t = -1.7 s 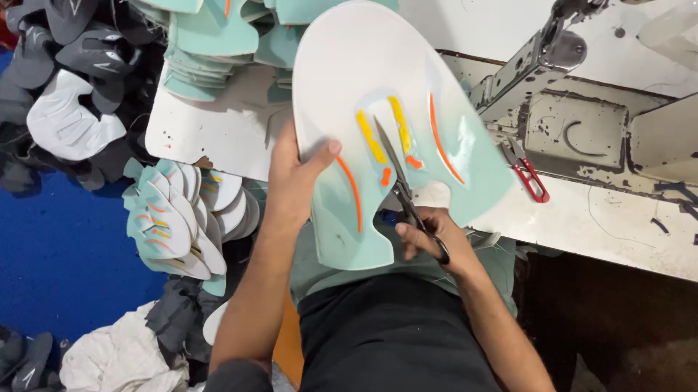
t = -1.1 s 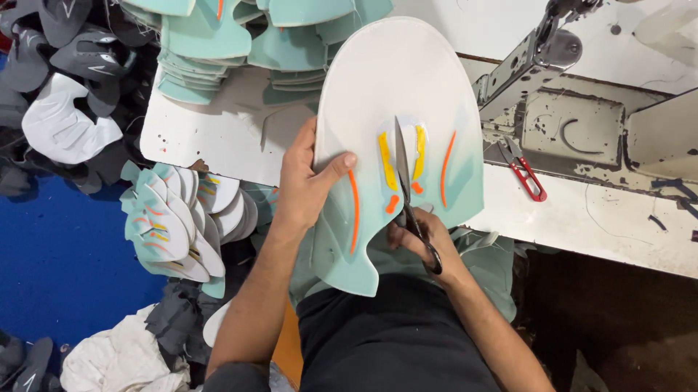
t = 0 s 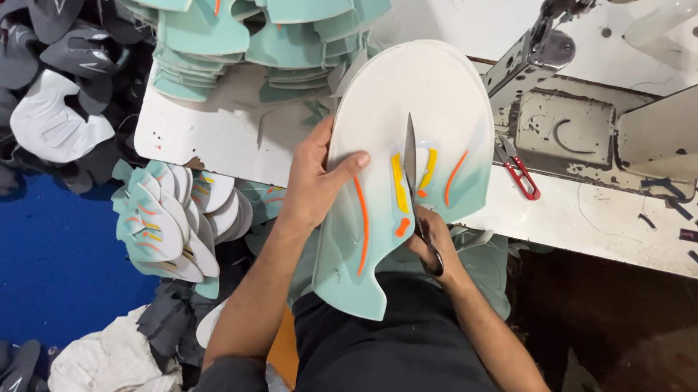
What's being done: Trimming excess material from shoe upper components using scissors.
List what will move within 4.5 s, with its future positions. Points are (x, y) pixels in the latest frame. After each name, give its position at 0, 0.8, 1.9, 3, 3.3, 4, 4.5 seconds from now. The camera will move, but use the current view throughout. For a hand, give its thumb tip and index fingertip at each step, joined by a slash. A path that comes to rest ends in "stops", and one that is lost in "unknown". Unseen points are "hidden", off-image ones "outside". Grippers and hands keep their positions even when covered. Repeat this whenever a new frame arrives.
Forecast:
large black-handled scissors: (414, 203) (406, 160) (406, 179) (381, 173) (382, 161) (392, 180) (403, 181)
white and mint shoe upper: (406, 163) (409, 165) (426, 179) (376, 139) (371, 132) (389, 162) (398, 168)
left hand: (370, 157)/(363, 128) (364, 182)/(359, 152) (354, 197)/(347, 166) (333, 196)/(319, 167) (321, 167)/(311, 138) (346, 180)/(340, 154) (357, 186)/(353, 163)
right hand: (401, 236)/(397, 224) (393, 229)/(389, 209) (407, 246)/(409, 217) (387, 246)/(383, 226) (391, 238)/(382, 229) (395, 235)/(386, 227) (415, 244)/(408, 235)

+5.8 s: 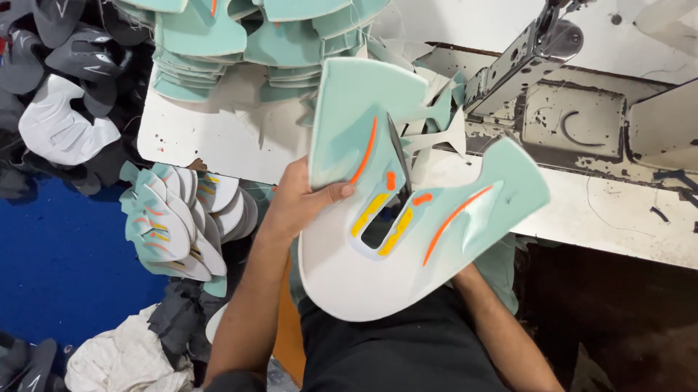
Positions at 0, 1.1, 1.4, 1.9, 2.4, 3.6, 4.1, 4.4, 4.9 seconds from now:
large black-handled scissors: (406, 187) (419, 168) (421, 173) (404, 170) (439, 273) (405, 214) (405, 216) (409, 213) (398, 210)
white and mint shoe upper: (390, 212) (148, 233) stops
white and mint shoe upper: hidden hidden outside (308, 114) (333, 128) (370, 154) (377, 160) (376, 159) (366, 159)
left hand: (349, 186)/(348, 160) outside outside (303, 168)/(282, 131) (312, 175)/(296, 143) (330, 182)/(329, 160) (337, 181)/(335, 159) (334, 178)/(334, 155) (326, 158)/(311, 137)
right hand: (404, 231)/(396, 221) (406, 203)/(403, 214) (408, 201)/(402, 214) (422, 212)/(407, 233) (409, 265)/(398, 238) (403, 259)/(401, 247) (410, 259)/(402, 254) (416, 253)/(418, 253) (395, 246)/(398, 255)

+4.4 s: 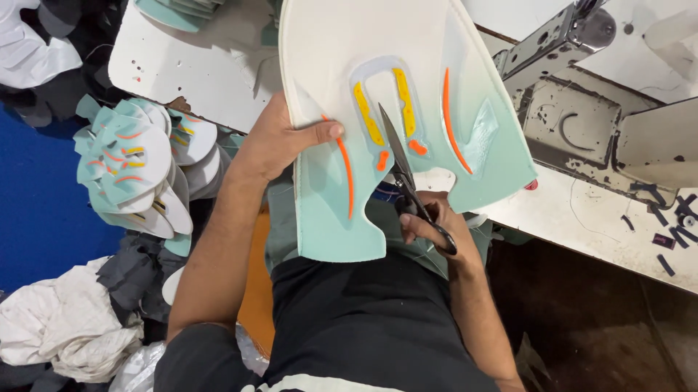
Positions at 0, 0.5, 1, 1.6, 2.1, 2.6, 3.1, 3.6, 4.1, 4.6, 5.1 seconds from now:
large black-handled scissors: (404, 181) (392, 176) (402, 184) (399, 175) (423, 158) (421, 134) (406, 141) (397, 151) (403, 135) (405, 145) (407, 154)
white and mint shoe upper: (386, 114) (375, 113) (404, 133) (399, 126) (421, 157) (436, 148) (442, 137) (431, 121) (413, 97) (414, 114) (413, 123)
left hand: (341, 127)/(341, 104) (334, 104)/(318, 80) (363, 128)/(350, 94) (357, 110)/(346, 90) (386, 133)/(383, 98) (374, 127)/(374, 95) (345, 127)/(341, 91) (361, 178)/(362, 145) (377, 165)/(377, 135) (375, 143)/(371, 114) (368, 139)/(364, 113)
right hand: (406, 220)/(407, 222) (386, 211)/(386, 222) (383, 214)/(379, 215) (384, 208)/(386, 216) (406, 217)/(390, 192) (395, 207)/(384, 199) (388, 214)/(384, 216) (385, 215)/(385, 195) (387, 207)/(379, 198) (381, 231)/(392, 198) (404, 211)/(411, 186)

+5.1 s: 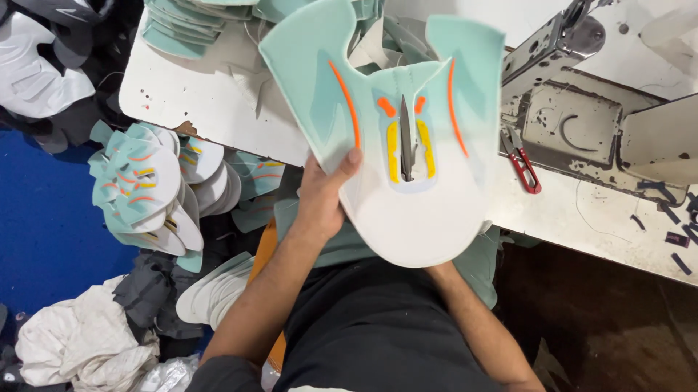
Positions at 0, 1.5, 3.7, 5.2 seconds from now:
large black-handled scissors: (408, 166) (396, 183) (405, 171) (412, 176)
white and mint shoe upper: (406, 139) (377, 205) hidden (138, 193)
left hand: (361, 158)/(357, 132) (342, 180)/(347, 160) outside (373, 169)/(362, 140)
right hand: (409, 222)/(414, 197) (425, 218)/(416, 203) (395, 203)/(397, 220) (393, 221)/(397, 208)

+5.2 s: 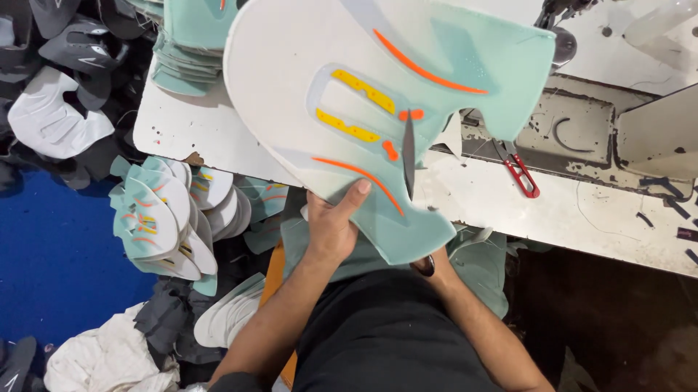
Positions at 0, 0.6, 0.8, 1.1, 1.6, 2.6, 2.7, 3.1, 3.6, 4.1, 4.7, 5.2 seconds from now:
large black-handled scissors: (410, 187) (410, 191) (408, 196) (403, 199) (402, 195) (402, 208) (402, 205) (404, 203) (408, 195) (386, 167) (375, 173) (373, 174)
white and mint shoe upper: (360, 109) (376, 121) (380, 127) (384, 135) (380, 133) (395, 163) (393, 158) (386, 160) (405, 185) (388, 185) (398, 174) (396, 162)
left hand: (363, 184)/(352, 157) (353, 174)/(352, 157) (342, 167)/(342, 151) (343, 170)/(341, 152) (340, 169)/(332, 142) (351, 165)/(337, 138) (350, 164)/(338, 138) (348, 143)/(338, 109) (358, 168)/(349, 139) (326, 173)/(314, 140) (320, 190)/(311, 161) (313, 173)/(295, 136)
right hand: (394, 233)/(397, 220) (410, 230)/(409, 229) (415, 241)/(415, 242) (405, 245)/(404, 243) (403, 234)/(409, 242) (391, 237)/(390, 241) (392, 237)/(392, 242) (391, 242)/(388, 228) (392, 237)/(384, 213) (387, 249)/(380, 233) (370, 242)/(363, 246) (382, 257)/(368, 254)

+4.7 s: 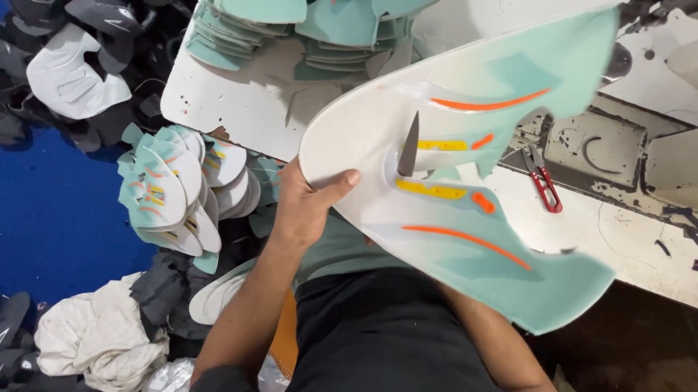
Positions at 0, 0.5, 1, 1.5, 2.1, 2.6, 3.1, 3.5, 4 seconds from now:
large black-handled scissors: (406, 166) (404, 167) (407, 167) (408, 158) (414, 152) (415, 165) (426, 180) (425, 186) (425, 164)
white and mint shoe upper: (436, 169) (439, 155) (449, 146) (433, 121) (423, 118) (425, 136) (437, 159) (434, 177) (410, 186)
left hand: (355, 174)/(349, 144) (353, 155)/(339, 116) (364, 166)/(355, 136) (370, 170)/(367, 138) (378, 160)/(372, 137) (381, 159)/(377, 138) (391, 178)/(393, 157) (386, 179)/(389, 167) (367, 174)/(375, 146)
right hand: (392, 234)/(382, 237) (403, 251)/(387, 246) (395, 233)/(391, 235) (396, 232)/(392, 229) (406, 231)/(397, 228) (422, 229)/(416, 225) (441, 239)/(436, 229) (445, 228)/(441, 213) (449, 225)/(447, 204)

